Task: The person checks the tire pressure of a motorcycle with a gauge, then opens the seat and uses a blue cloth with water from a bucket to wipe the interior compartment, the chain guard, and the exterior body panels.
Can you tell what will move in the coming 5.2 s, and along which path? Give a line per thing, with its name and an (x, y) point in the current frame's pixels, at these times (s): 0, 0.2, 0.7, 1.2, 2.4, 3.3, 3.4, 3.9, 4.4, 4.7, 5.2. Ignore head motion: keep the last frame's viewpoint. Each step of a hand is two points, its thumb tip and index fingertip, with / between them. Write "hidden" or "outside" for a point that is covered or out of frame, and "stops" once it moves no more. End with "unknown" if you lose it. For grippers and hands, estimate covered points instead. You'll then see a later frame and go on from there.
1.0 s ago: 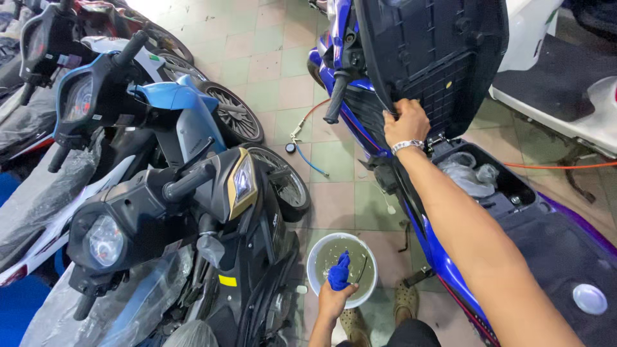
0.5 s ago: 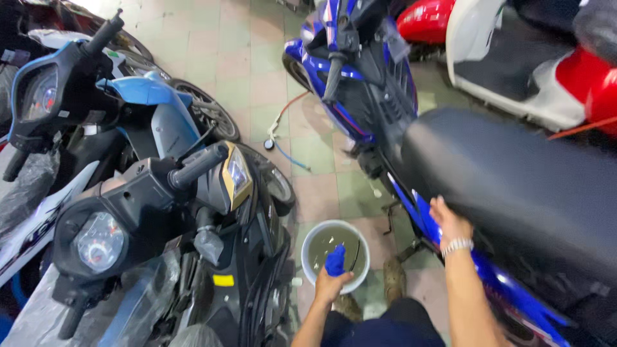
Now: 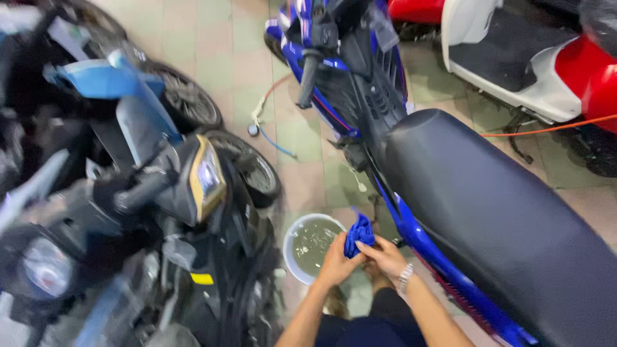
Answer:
blue cloth: (360, 236) (373, 233) (376, 227) (361, 177) (358, 62) (358, 65) (360, 62) (390, 125) (370, 120) (346, 108) (342, 115)
left hand: (365, 255)/(353, 239) (371, 247)/(359, 234) (355, 227)/(353, 221) (336, 181)/(330, 178) (370, 68)/(356, 54) (379, 61)/(371, 37) (384, 73)/(375, 50) (388, 145)/(391, 134) (387, 132)/(374, 128) (356, 99)/(342, 107) (356, 105)/(350, 116)
right hand: (364, 249)/(362, 243) (376, 235)/(372, 237) (394, 229)/(381, 219) (385, 190)/(383, 184) (408, 98)/(413, 81) (410, 100)/(412, 85) (409, 99)/(412, 86) (411, 98)/(413, 86) (409, 100)/(411, 89) (411, 103)/(413, 92) (405, 105)/(407, 94)

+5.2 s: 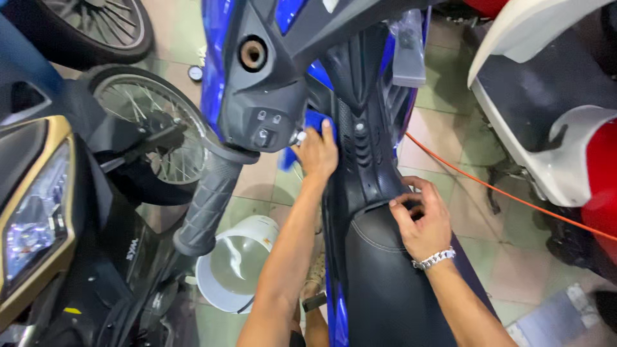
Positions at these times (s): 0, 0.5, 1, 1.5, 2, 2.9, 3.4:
blue cloth: (307, 133) (315, 145) (317, 132) (310, 99) (304, 115) (322, 190) (323, 190)
left hand: (331, 129)/(319, 136) (323, 155)/(309, 140) (334, 153)/(329, 147) (318, 86)/(296, 74) (297, 77)/(276, 60) (339, 202)/(328, 187) (337, 201)/(329, 191)

